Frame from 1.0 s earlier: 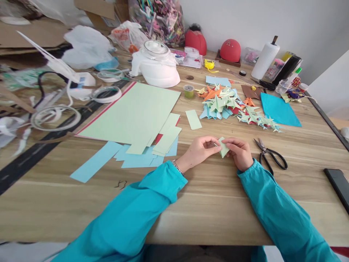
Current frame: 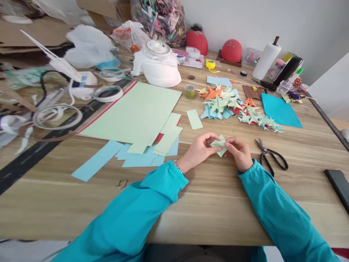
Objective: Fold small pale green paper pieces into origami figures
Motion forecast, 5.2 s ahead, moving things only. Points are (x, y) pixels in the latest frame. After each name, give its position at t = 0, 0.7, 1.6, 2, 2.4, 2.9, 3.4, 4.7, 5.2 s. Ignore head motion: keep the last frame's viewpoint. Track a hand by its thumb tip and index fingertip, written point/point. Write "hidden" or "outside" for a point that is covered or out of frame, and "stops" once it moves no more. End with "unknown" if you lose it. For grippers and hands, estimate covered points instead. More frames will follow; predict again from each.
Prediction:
pale green folded origami paper: (220, 146) (221, 146) (220, 152) (219, 156) (219, 156) (222, 148) (220, 153) (224, 148) (224, 150)
left hand: (224, 149)/(221, 141) (220, 145)/(223, 134) (223, 145)/(223, 145) (224, 148)/(228, 147) (223, 144)/(226, 143) (218, 136)/(222, 137) (224, 147)/(227, 144) (223, 141)/(224, 145) (226, 145)/(223, 146)
right hand: (225, 143)/(224, 145) (224, 145)/(228, 139) (221, 147)/(221, 147) (218, 151)/(220, 150) (219, 151)/(222, 150) (223, 146)/(225, 145) (218, 150)/(223, 149) (221, 146)/(222, 144) (222, 147)/(224, 147)

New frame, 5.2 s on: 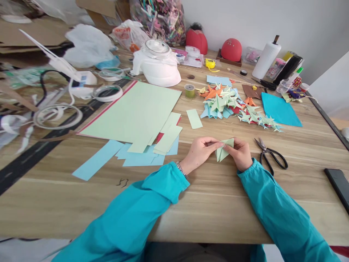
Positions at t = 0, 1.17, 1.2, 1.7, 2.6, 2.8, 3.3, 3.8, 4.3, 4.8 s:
pale green folded origami paper: (224, 149) (221, 154) (221, 154) (219, 158) (219, 157) (220, 153) (220, 151) (220, 143) (220, 143) (219, 148)
left hand: (226, 144)/(223, 146) (224, 148)/(226, 147) (225, 148)/(226, 148) (226, 149)/(226, 150) (224, 145)/(223, 149) (220, 141)/(224, 142) (224, 142)/(223, 146) (221, 140)/(220, 137) stops
right hand: (222, 146)/(224, 146) (219, 151)/(221, 148) (219, 151)/(221, 149) (216, 153)/(220, 154) (216, 154)/(219, 153) (219, 150)/(221, 148) (219, 151)/(222, 149) (229, 140)/(222, 142) (226, 142)/(221, 146) (222, 145)/(221, 148)

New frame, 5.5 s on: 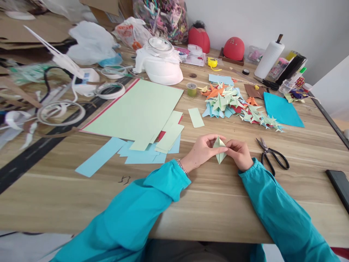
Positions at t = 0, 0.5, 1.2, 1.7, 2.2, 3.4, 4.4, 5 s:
pale green folded origami paper: (220, 150) (221, 154) (225, 154) (225, 152) (220, 151) (220, 152) (224, 141) (223, 143)
left hand: (228, 149)/(226, 140) (225, 142)/(224, 143) (220, 142)/(222, 141) (218, 135)/(221, 137) (223, 139)/(218, 148) (222, 139)/(218, 144) (226, 144)/(224, 142) (226, 143)/(224, 141)
right hand: (222, 148)/(224, 152) (221, 149)/(226, 154) (225, 146)/(227, 151) (225, 145)/(226, 150) (221, 147)/(223, 149) (221, 147)/(223, 151) (223, 144)/(225, 143) (217, 156)/(220, 140)

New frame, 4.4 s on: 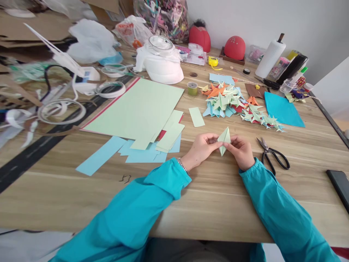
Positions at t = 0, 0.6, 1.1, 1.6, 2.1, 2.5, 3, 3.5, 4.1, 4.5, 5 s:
pale green folded origami paper: (224, 140) (223, 142) (224, 140) (226, 143) (225, 144) (225, 141) (228, 150) (229, 148) (228, 142) stops
left hand: (227, 143)/(225, 141) (226, 142)/(224, 140) (224, 138)/(226, 131) (226, 143)/(227, 140) (226, 144)/(226, 133) (228, 144)/(226, 142) (231, 147)/(230, 154) (231, 154)/(228, 158) (231, 150)/(228, 152) (233, 153)/(232, 154) (233, 153)/(232, 154)
right hand: (223, 144)/(226, 142) (217, 156)/(220, 139) (223, 146)/(224, 137) (231, 139)/(226, 141) (228, 140)/(226, 147) (228, 139)/(226, 144) (225, 142)/(228, 147) (227, 140)/(231, 147) (226, 141)/(229, 150) (232, 136)/(233, 149) (230, 137)/(233, 149)

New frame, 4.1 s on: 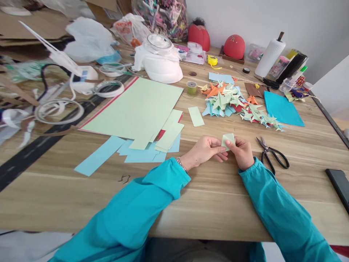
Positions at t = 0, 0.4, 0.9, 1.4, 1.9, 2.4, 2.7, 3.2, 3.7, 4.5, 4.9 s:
pale green folded origami paper: (228, 142) (229, 142) (229, 142) (229, 146) (230, 153) (227, 140) (226, 141) (229, 139) (223, 141) (223, 140) (222, 143)
left hand: (231, 150)/(228, 152) (233, 152)/(232, 153) (232, 153)/(232, 153) (232, 151)/(230, 155) (234, 156)/(229, 164) (230, 145)/(228, 150) (232, 149)/(228, 153) (228, 145)/(224, 133) (229, 153)/(225, 139) (222, 139)/(224, 135) (222, 139)/(223, 133)
right hand: (226, 140)/(229, 149) (232, 136)/(232, 149) (230, 137)/(232, 149) (221, 147)/(226, 145) (225, 141)/(227, 152) (225, 142)/(227, 146) (228, 140)/(229, 149) (232, 136)/(231, 143) (225, 141)/(224, 143) (227, 140)/(231, 138) (225, 141)/(227, 137)

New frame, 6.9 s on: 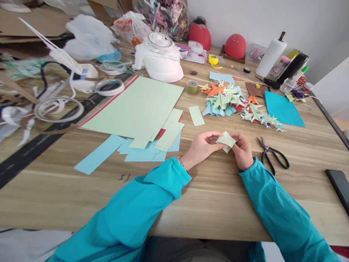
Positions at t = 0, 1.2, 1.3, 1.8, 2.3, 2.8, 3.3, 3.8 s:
left hand: (227, 147)/(225, 136) (217, 141)/(226, 137) (218, 141)/(227, 137) (220, 141)/(225, 138) (221, 142)/(223, 141) (224, 141)/(223, 143) (224, 138)/(224, 146) (224, 137)/(227, 142)

